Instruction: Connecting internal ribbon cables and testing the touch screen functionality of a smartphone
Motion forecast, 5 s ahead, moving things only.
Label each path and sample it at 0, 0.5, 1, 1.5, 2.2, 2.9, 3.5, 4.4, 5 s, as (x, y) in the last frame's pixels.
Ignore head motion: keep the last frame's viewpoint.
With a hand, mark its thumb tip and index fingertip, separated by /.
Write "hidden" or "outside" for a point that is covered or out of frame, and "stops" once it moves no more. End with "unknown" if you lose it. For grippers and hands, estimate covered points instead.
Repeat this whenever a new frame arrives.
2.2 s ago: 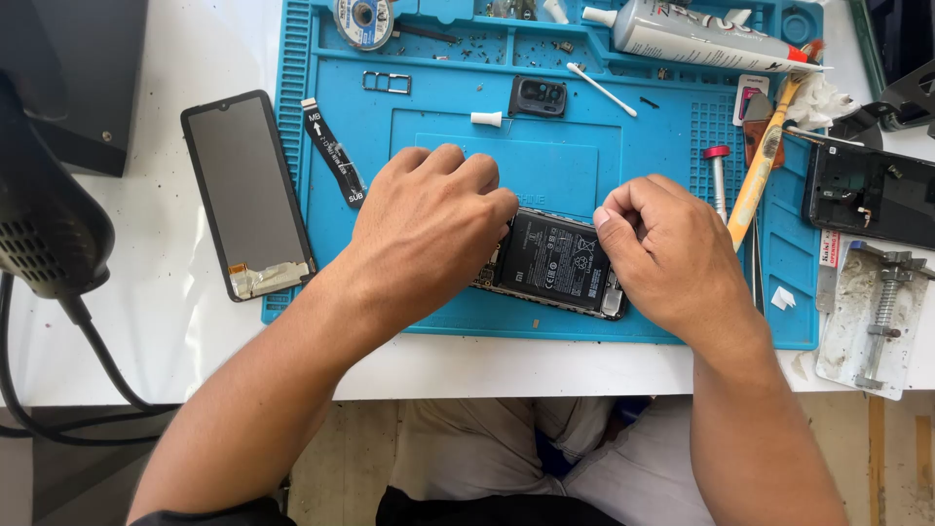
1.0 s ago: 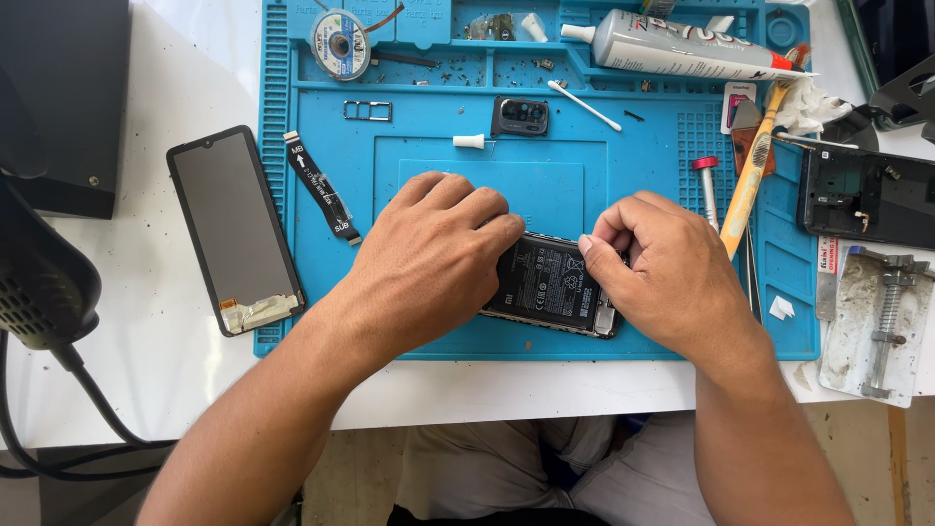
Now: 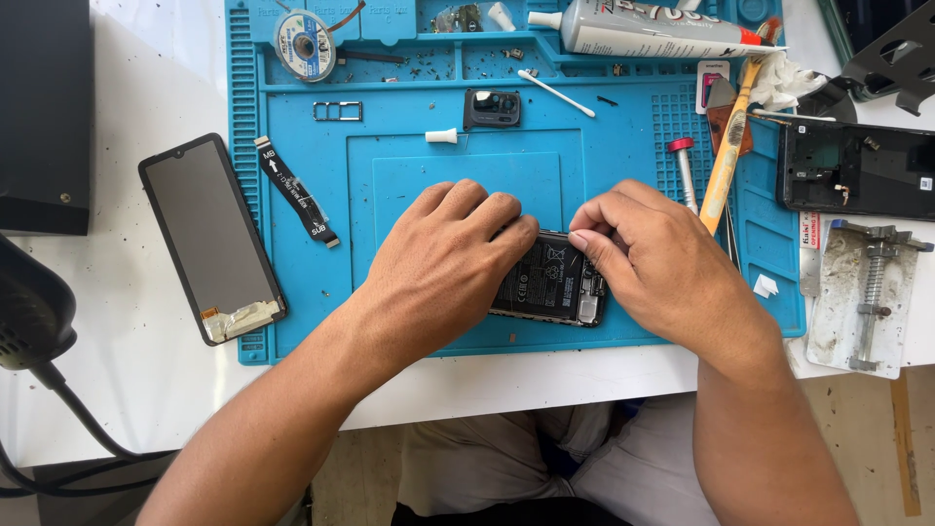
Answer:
left hand: (502, 242)/(520, 235) (507, 248)/(544, 238) (517, 253)/(567, 235) (524, 249)/(572, 239) (534, 247)/(569, 240) (568, 270)/(557, 256) (585, 271)/(564, 259) (588, 272)/(566, 277) (588, 273)/(567, 276)
right hand: (579, 234)/(582, 242) (596, 248)/(585, 234) (611, 259)/(605, 239) (615, 253)/(608, 241) (609, 249)/(605, 250) (610, 249)/(604, 247) (602, 253)/(604, 247) (608, 256)/(605, 247) (609, 245)/(608, 244)

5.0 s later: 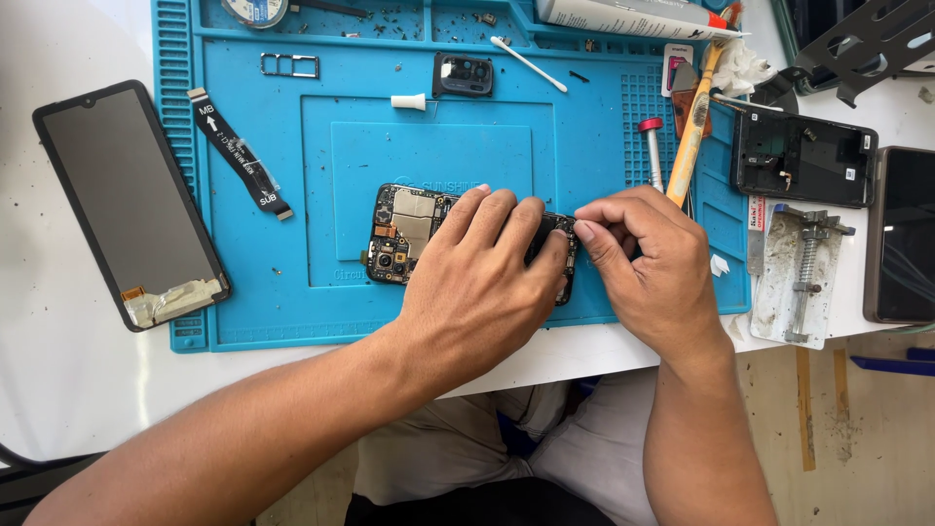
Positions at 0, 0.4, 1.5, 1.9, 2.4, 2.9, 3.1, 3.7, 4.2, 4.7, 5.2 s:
left hand: (561, 247)/(539, 250) (565, 252)/(553, 243) (557, 263)/(547, 245) (559, 266)/(544, 250) (561, 267)/(548, 246) (559, 264)/(544, 245) (557, 266)/(550, 240) (561, 275)/(548, 239) (558, 281)/(550, 238) (551, 274)/(542, 233) (557, 280)/(545, 234)
right hand: (579, 220)/(577, 220) (580, 219)/(578, 221) (574, 221)/(570, 220) (576, 228)/(569, 220) (575, 227)/(569, 224) (578, 234)/(568, 229) (585, 238)/(568, 218) (590, 232)/(578, 215) (581, 240)/(581, 229) (575, 234)/(577, 234) (580, 242)/(569, 230)

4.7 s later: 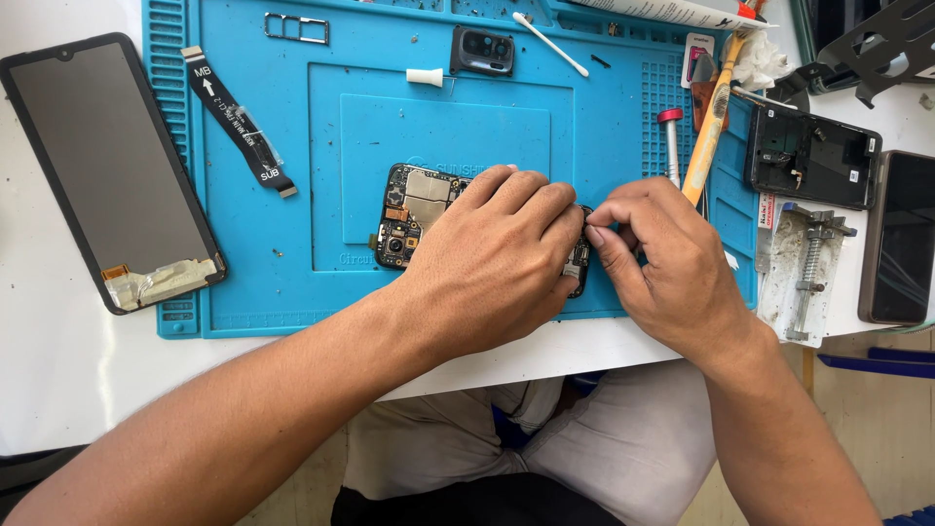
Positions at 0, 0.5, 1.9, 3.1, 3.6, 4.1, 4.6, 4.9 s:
left hand: (571, 264)/(564, 222) (576, 271)/(567, 223) (574, 266)/(560, 232) (572, 272)/(553, 236) (574, 266)/(551, 238) (569, 263)/(548, 244) stops
right hand: (598, 225)/(599, 224) (602, 233)/(590, 220) (608, 238)/(585, 221) (611, 240)/(583, 223) (586, 232)/(581, 224) (584, 227)/(583, 227) stops

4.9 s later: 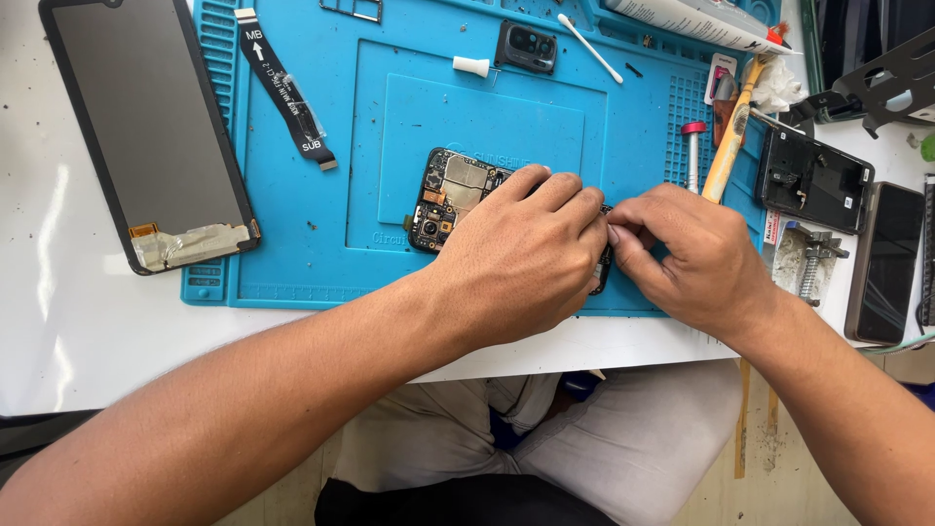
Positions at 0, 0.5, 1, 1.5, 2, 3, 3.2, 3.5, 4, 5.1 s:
opened smartphone with exposed battery and circuit board: (511, 221) (513, 220) (514, 220) (515, 221) (514, 221) (516, 222) (515, 223) (515, 222) (525, 227) (545, 233)
left hand: (601, 248)/(580, 241) (595, 243)/(582, 238) (598, 254)/(582, 239) (602, 262)/(584, 237) (601, 266)/(585, 236) (604, 272)/(591, 228) (602, 272)/(588, 230) (601, 271)/(596, 223) (557, 305)/(567, 166) (536, 291)/(561, 195)
right hand: (616, 224)/(612, 225) (614, 225)/(614, 224) (613, 222)/(614, 225) (614, 223)/(617, 223) (613, 223)/(616, 225) (611, 225)/(615, 227) (611, 222)/(615, 227) (611, 222)/(616, 226) (637, 203)/(626, 197) (608, 247)/(592, 238)

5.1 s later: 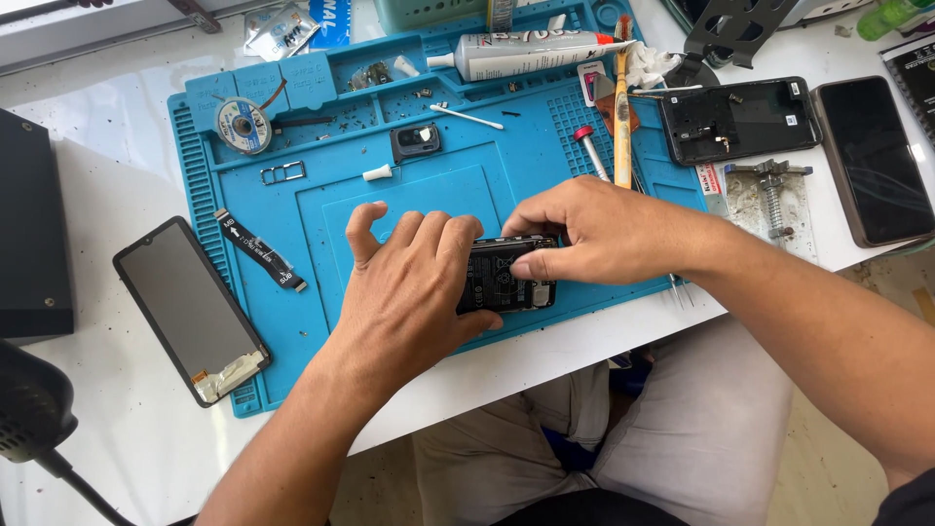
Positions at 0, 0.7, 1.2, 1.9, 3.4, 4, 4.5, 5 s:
opened smartphone with exposed battery and circuit board: (467, 278) (469, 281) (472, 283) (386, 203) (476, 265) (475, 267) (476, 269) (461, 276)
left hand: (491, 323)/(466, 245) (489, 320)/(478, 260) (495, 302)/(470, 211) (400, 191)/(414, 171) (489, 242)/(478, 226) (494, 250)/(480, 231) (496, 247)/(482, 228) (475, 235)/(476, 240)
right hand: (515, 272)/(507, 267) (514, 276)/(509, 276) (509, 280)/(502, 273) (447, 254)/(445, 241) (532, 247)/(534, 237) (530, 245)/(533, 244) (532, 240)/(535, 251) (512, 251)/(516, 266)

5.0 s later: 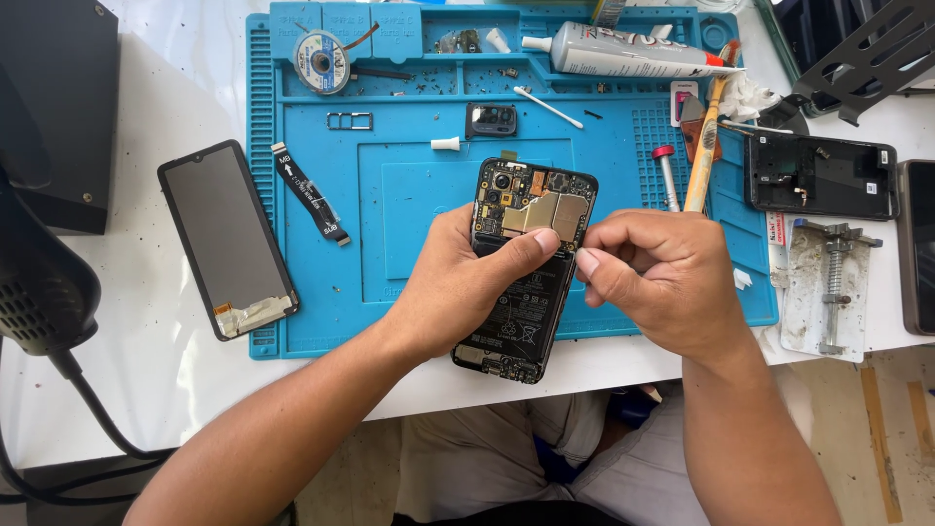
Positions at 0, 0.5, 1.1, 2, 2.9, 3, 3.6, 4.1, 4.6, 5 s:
opened smartphone with exposed battery and circuit board: (524, 270) (522, 266) (519, 264) (505, 246) (495, 235) (493, 231) (483, 224) (494, 226) (512, 231) (540, 287)
left hand: (554, 231)/(550, 237) (549, 219)/(541, 231) (551, 214)/(542, 229) (518, 198)/(516, 213) (502, 185)/(505, 181) (503, 182)/(506, 165) (482, 172)/(497, 167) (495, 182)/(503, 197) (530, 221)/(529, 207) (461, 156)/(482, 142)
right hand: (584, 257)/(583, 273) (577, 249)/(574, 254) (565, 267)/(566, 242) (559, 303)/(556, 231) (561, 317)/(558, 232) (560, 314)/(558, 232) (448, 358)/(518, 170) (475, 325)/(523, 170) (486, 336)/(534, 167) (573, 401)/(502, 246)

